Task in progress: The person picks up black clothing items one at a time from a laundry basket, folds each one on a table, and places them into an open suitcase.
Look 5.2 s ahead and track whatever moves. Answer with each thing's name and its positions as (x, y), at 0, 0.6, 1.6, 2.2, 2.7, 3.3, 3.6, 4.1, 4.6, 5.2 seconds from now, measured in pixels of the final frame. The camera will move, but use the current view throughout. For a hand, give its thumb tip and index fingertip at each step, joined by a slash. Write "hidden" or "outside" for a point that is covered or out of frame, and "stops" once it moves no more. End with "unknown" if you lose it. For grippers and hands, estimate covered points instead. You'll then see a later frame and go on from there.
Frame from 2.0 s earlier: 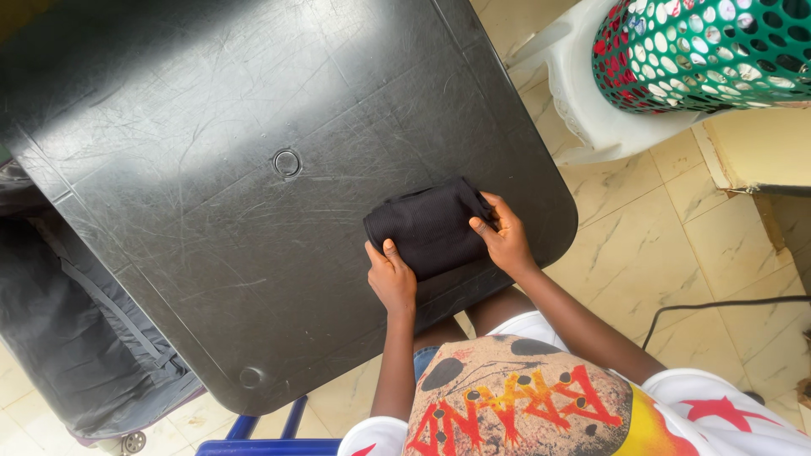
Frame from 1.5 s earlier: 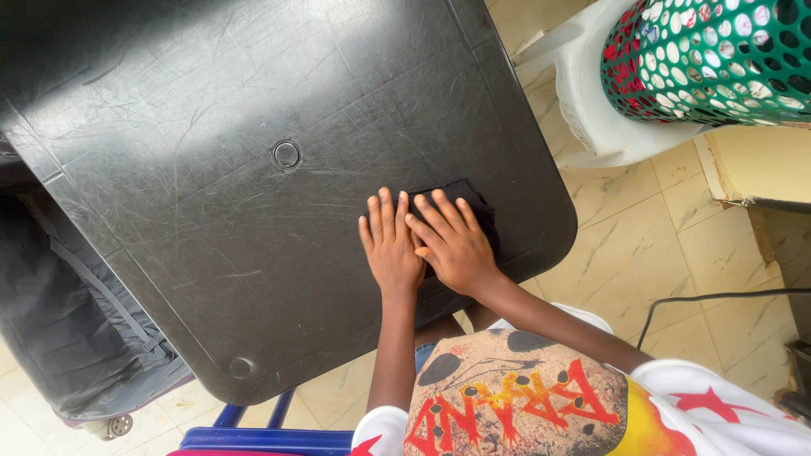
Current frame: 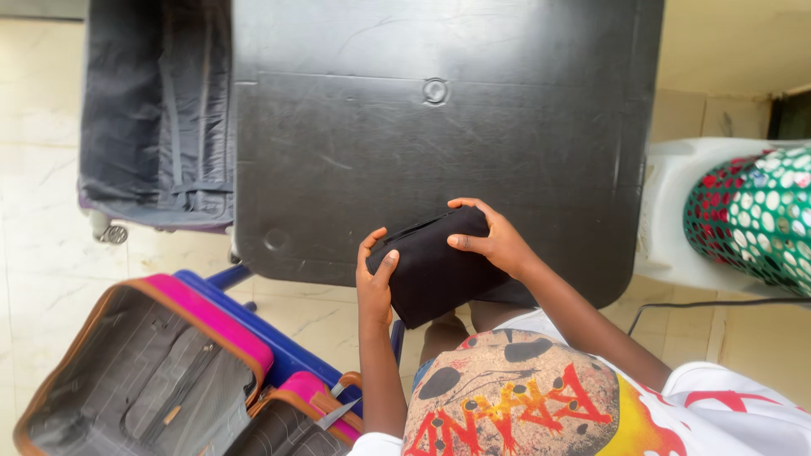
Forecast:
folded black garment: (435, 266) (337, 347) (305, 445) (299, 448) (313, 422) (300, 439) (305, 428) (294, 444) (294, 444) hidden
left hand: (396, 255)/(387, 235) (256, 417)/(252, 386) outside outside outside outside outside outside (324, 397)/(302, 379) (464, 357)/(461, 350)
right hand: (450, 244)/(450, 210) (282, 366)/(284, 325) outside outside outside/(257, 430) outside outside outside (330, 409)/(300, 379) (466, 361)/(470, 320)

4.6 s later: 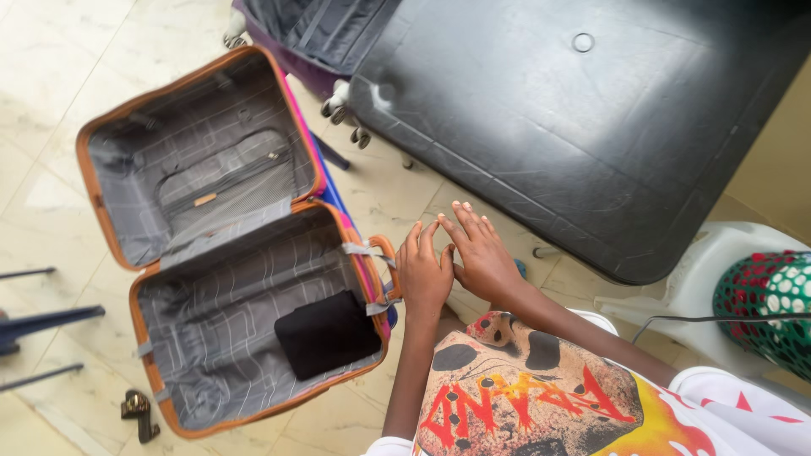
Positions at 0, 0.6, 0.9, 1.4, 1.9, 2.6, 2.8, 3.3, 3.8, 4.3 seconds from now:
left hand: (447, 247)/(434, 224) (613, 239)/(607, 237) (656, 265)/(654, 260) (748, 346)/(751, 340) outside outside outside outside outside outside
right hand: (450, 259)/(442, 216) (603, 253)/(629, 211) (646, 269)/(665, 239) (739, 348)/(783, 323) outside outside outside outside outside outside

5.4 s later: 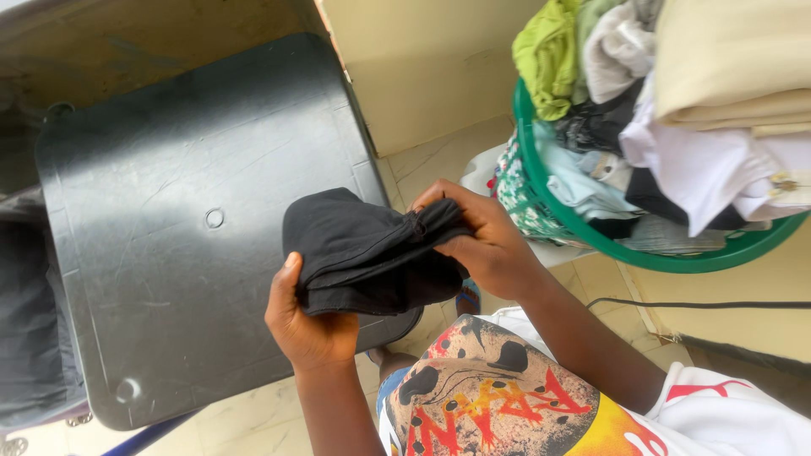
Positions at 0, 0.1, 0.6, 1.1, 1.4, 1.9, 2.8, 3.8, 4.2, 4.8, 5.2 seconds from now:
black garment with pink tag: (367, 253) (354, 257) (350, 244) (333, 271) (327, 280) (325, 281) (310, 277) (317, 287) (328, 288) (324, 294) (348, 291)
left hand: (284, 261)/(308, 235) (263, 263)/(286, 243) (315, 288)/(299, 271) (314, 287)/(322, 309) (285, 295)/(307, 303) (246, 294)/(268, 303) (260, 283)/(272, 275) (277, 299)/(290, 294) (268, 283)/(282, 272) (280, 284)/(298, 278) (289, 282)/(301, 274)
right hand: (431, 241)/(419, 223) (382, 230)/(377, 232) (314, 244)/(312, 237) (304, 276)/(302, 259) (292, 311)/(284, 273) (320, 277)/(329, 271) (295, 279)/(298, 264) (283, 291)/(282, 285) (333, 269)/(330, 264) (311, 275)/(298, 287) (344, 255)/(324, 264)

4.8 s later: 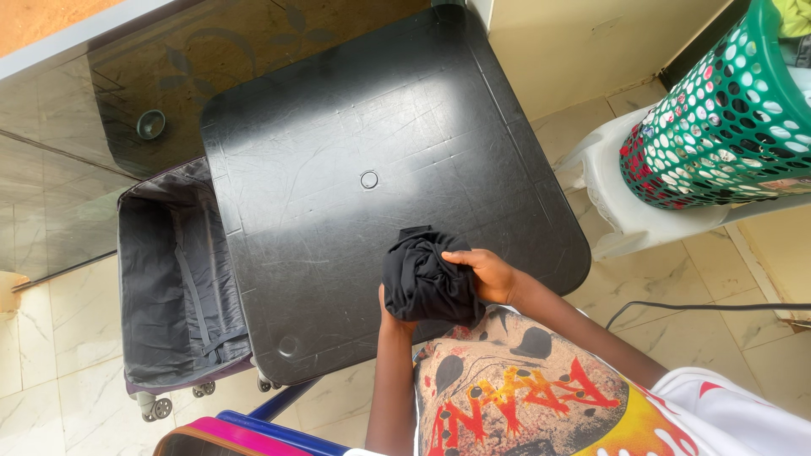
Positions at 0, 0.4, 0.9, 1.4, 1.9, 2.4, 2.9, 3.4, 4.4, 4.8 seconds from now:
black garment with pink tag: (428, 276) (453, 273) (420, 258) (430, 228) (424, 263) (426, 237) (448, 250) (427, 230) (423, 239) (418, 243)
left hand: (398, 263)/(413, 257) (414, 259)/(423, 252) (368, 251)/(364, 242) (368, 264)/(368, 256) (416, 240)/(417, 233) (417, 243)/(415, 232) (448, 280)/(432, 276) (395, 245)/(405, 237) (427, 246)/(426, 221) (408, 269)/(380, 227)
right hand: (448, 251)/(431, 264) (471, 233)/(451, 242) (485, 274)/(486, 264) (490, 207)/(479, 209) (434, 235)/(427, 206) (427, 262)/(427, 237) (466, 202)/(454, 211) (459, 217)/(462, 190) (442, 264)/(437, 225) (469, 233)/(467, 226)

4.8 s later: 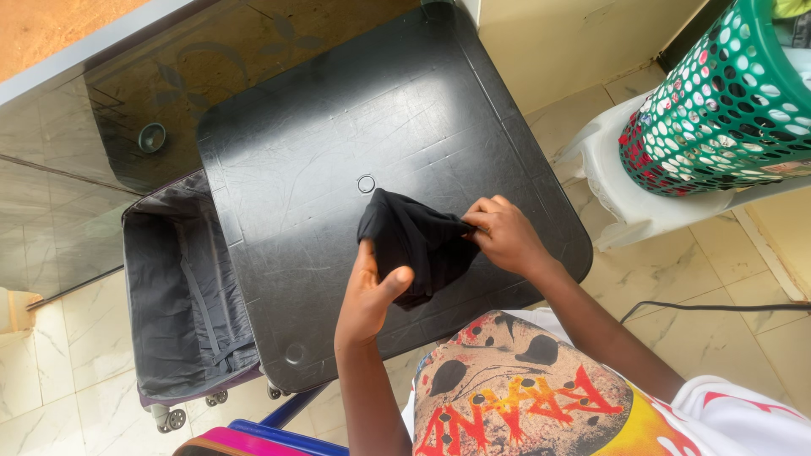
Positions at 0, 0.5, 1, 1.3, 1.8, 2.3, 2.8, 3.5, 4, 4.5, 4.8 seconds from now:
black garment with pink tag: (416, 243) (440, 248) (365, 242) (405, 274) (449, 282) (463, 257) (420, 227) (426, 256) (484, 254) (464, 233) (465, 275)
left hand: (404, 270)/(378, 228) (405, 260)/(362, 228) (388, 244)/(377, 247) (495, 308)/(466, 308) (437, 287)/(427, 287) (418, 292)/(405, 286) (345, 258)/(337, 251) (359, 249)/(349, 248) (399, 321)/(391, 284) (395, 274)/(382, 260) (362, 290)/(346, 283)
right hand: (468, 232)/(466, 225) (509, 206)/(506, 222) (495, 201)/(501, 191) (432, 269)/(417, 250) (462, 261)/(464, 259) (530, 193)/(511, 207) (512, 177)/(510, 177) (471, 233)/(485, 197) (567, 177)/(545, 179) (547, 182)/(539, 180) (553, 176)/(543, 179)

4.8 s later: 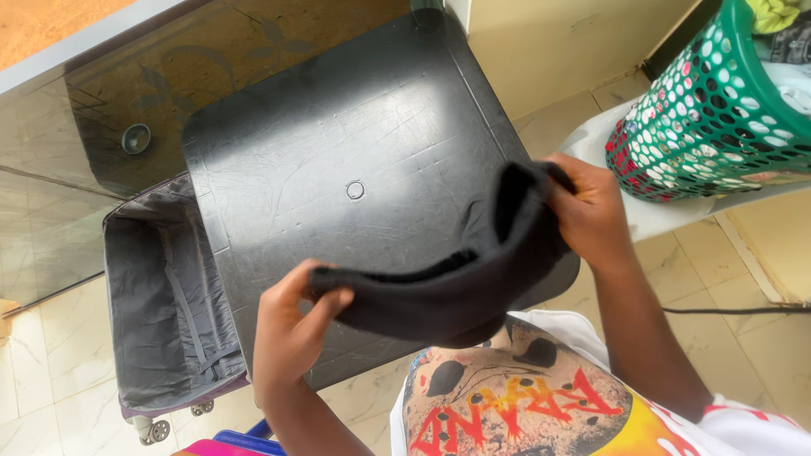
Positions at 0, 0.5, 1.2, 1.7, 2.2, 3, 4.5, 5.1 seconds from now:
black garment with pink tag: (456, 281) (428, 234) (457, 244) (442, 232) (450, 244) (414, 243) (442, 251) (456, 219)
left hand: (353, 296)/(337, 289) (342, 267)/(323, 263) (320, 309)/(299, 298) (307, 292)/(283, 282) (443, 266)/(435, 234) (293, 259)/(292, 260) (438, 290)/(417, 263) (320, 227)/(315, 217)
right hand: (542, 185)/(532, 187) (536, 167)/(531, 168) (612, 159)/(597, 153) (568, 178)/(552, 171) (448, 257)/(449, 237) (504, 210)/(491, 204) (456, 223)/(450, 214) (549, 208)/(545, 190)

